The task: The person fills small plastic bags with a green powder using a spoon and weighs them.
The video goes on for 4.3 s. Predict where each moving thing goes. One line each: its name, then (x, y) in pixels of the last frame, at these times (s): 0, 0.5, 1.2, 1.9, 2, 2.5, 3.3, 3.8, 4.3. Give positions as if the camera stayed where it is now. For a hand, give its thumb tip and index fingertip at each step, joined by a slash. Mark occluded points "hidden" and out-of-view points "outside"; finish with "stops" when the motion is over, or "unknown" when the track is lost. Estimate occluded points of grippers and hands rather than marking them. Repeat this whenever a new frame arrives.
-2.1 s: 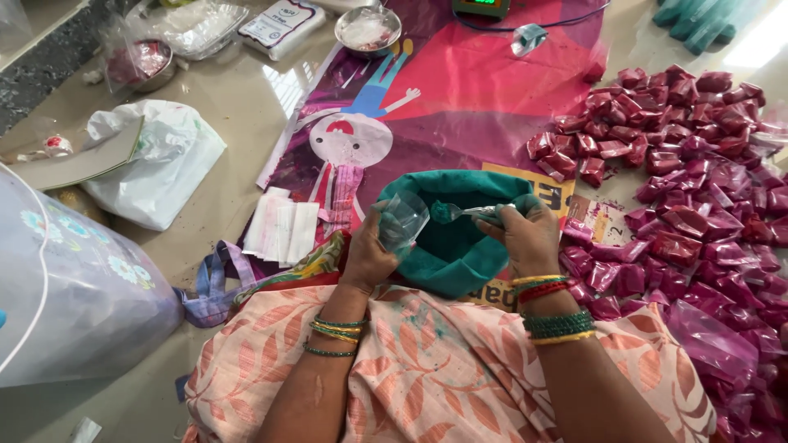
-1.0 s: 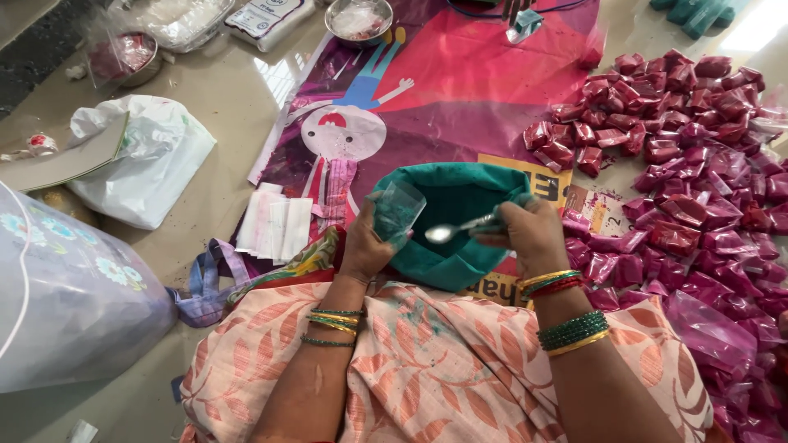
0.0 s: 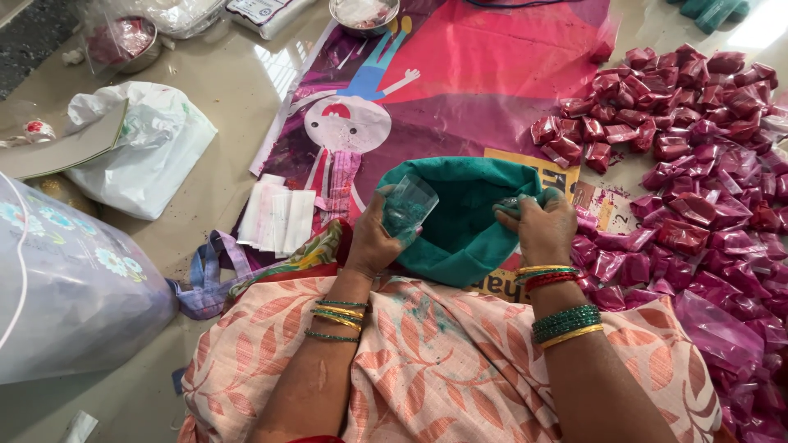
small metal spoon: (502, 206) (492, 185) (458, 189) (488, 217) (493, 211) (483, 196) (429, 217) (475, 226) (487, 210)
right hand: (522, 194)/(520, 193) (524, 184)/(522, 184) (476, 204)/(473, 198) (502, 202)/(501, 208) (506, 198)/(506, 200) (511, 191)/(512, 190) (444, 235)/(440, 229) (499, 209)/(500, 217) (501, 194)/(501, 196)

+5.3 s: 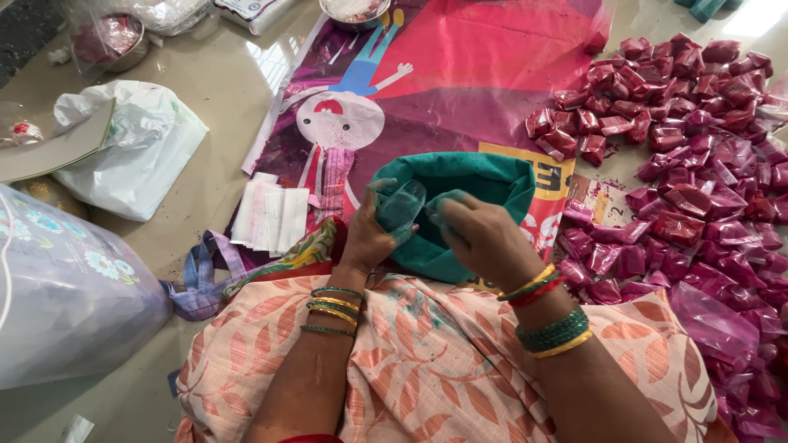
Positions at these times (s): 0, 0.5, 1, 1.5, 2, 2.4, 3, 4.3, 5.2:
small metal spoon: (428, 209) (469, 220) (469, 203) (468, 189) (433, 204) (455, 182) hidden hidden hidden
small clear plastic bag: (400, 206) (397, 204) (400, 204) (399, 204) (399, 206) (397, 205) (397, 203) (433, 196) (444, 219)
left hand: (418, 227)/(393, 181) (415, 225)/(390, 180) (417, 227)/(392, 181) (417, 225)/(392, 182) (416, 228)/(392, 181) (416, 226)/(390, 181) (415, 224)/(389, 178) (413, 218)/(408, 205) (436, 237)/(439, 210)
right hand: (446, 226)/(449, 219) (485, 202)/(489, 213) (480, 188)/(482, 191) (496, 185)/(497, 187) (447, 207)/(447, 203) (475, 200)/(471, 194) (462, 215)/(478, 193) (464, 198)/(465, 184) (446, 221)/(447, 208)

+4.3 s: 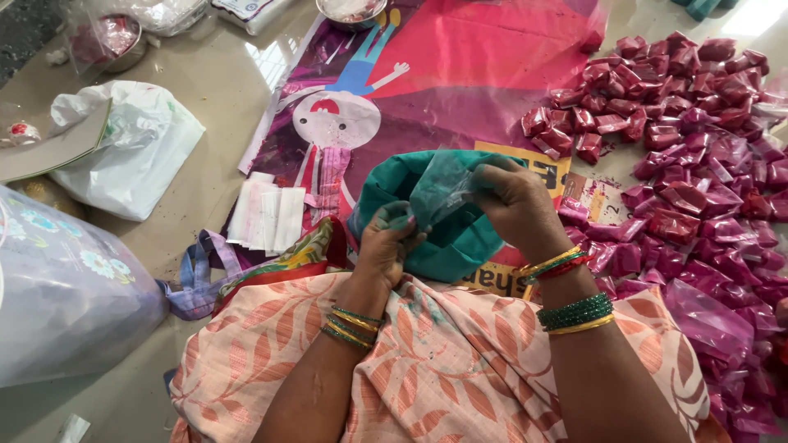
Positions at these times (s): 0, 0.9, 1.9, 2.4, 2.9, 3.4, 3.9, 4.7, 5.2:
small clear plastic bag: (433, 197) (445, 219) (438, 207) (442, 208) (519, 140) (578, 51) (518, 16) stops
left hand: (414, 219)/(409, 206) (437, 238)/(440, 211) (439, 237)/(435, 208) (439, 237)/(444, 210) (396, 195)/(410, 183) (358, 186)/(393, 170) (364, 183)/(397, 168) (282, 229)/(273, 230) (290, 228)/(281, 225)
right hand: (465, 199)/(466, 185) (447, 221)/(448, 208) (462, 214)/(452, 199) (463, 198)/(463, 180) (545, 125)/(545, 127) (598, 26)/(608, 33) (553, 80)/(548, 79) (563, 174)/(557, 168) (547, 174)/(540, 170)

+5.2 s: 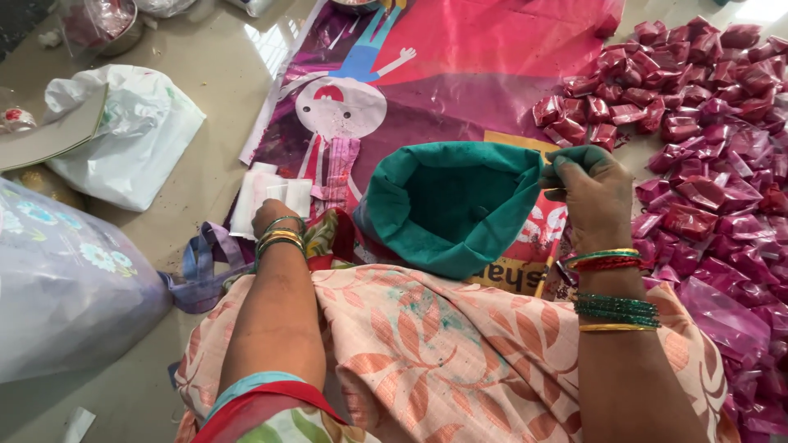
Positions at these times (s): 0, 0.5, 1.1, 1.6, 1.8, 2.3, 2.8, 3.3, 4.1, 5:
small clear plastic bag: hidden (260, 190) (436, 215) (402, 182) (376, 169) (425, 191) (441, 200) (445, 191) (447, 200) (429, 191)
small clear plastic bag: hidden (262, 190) (443, 207) (501, 175) (599, 159) hidden hidden hidden hidden hidden
left hand: (288, 216)/(278, 213) (269, 195)/(266, 193) (434, 209)/(427, 208) (378, 190)/(384, 187) (358, 180)/(359, 180) (402, 196)/(404, 195) (418, 202)/(416, 196) (441, 215)/(439, 192) (431, 212)/(439, 188) (415, 213)/(406, 182)
right hand: (561, 159)/(554, 155) (552, 153)/(547, 151) (459, 187)/(460, 190) (558, 149)/(568, 154) (656, 154)/(661, 147) (590, 147)/(583, 147) (477, 177)/(475, 176) (442, 198)/(454, 199) (446, 211)/(442, 206) (454, 205)/(456, 194)

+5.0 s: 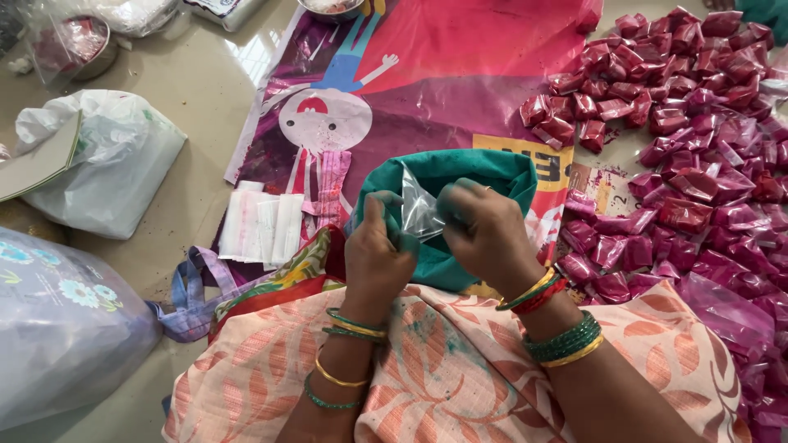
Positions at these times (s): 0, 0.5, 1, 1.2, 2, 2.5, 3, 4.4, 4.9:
small clear plastic bag: (419, 209) (397, 223) (407, 216) (411, 230) (415, 210) (434, 224) (434, 237) (391, 203) (394, 204)
left hand: (406, 232)/(395, 201) (373, 216)/(363, 196) (401, 218)/(383, 230) (407, 223)/(394, 233) (436, 239)/(415, 186) (421, 240)/(416, 197) (446, 266)/(436, 199) (409, 233)/(385, 183) (411, 232)/(386, 185)
right hand: (445, 222)/(447, 211) (436, 252)/(431, 243) (422, 261)/(423, 248) (428, 276)/(432, 252) (428, 235)/(413, 216) (463, 213)/(452, 241) (452, 273)/(447, 257) (458, 232)/(461, 205) (472, 212)/(478, 203)

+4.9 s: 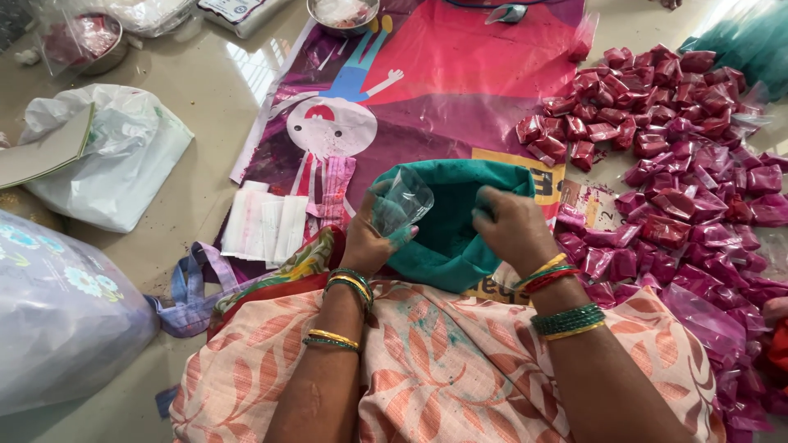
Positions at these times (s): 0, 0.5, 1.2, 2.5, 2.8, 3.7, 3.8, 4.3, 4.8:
small metal spoon: hidden (506, 207) (518, 201) (469, 186) (504, 214) (503, 187) (494, 183) (493, 181) (500, 211)
small clear plastic bag: (401, 203) (407, 205) (413, 210) stops
left hand: (417, 231)/(395, 185) (419, 234)/(399, 187) (424, 242)/(409, 192) stops
right hand: (475, 214)/(481, 206) (534, 187)/(527, 191) (544, 188)/(542, 189) (486, 203)/(488, 202) (538, 197)/(534, 201) (540, 180)/(543, 182) (535, 178)/(541, 185) (508, 196)/(506, 192) (514, 193)/(512, 194)

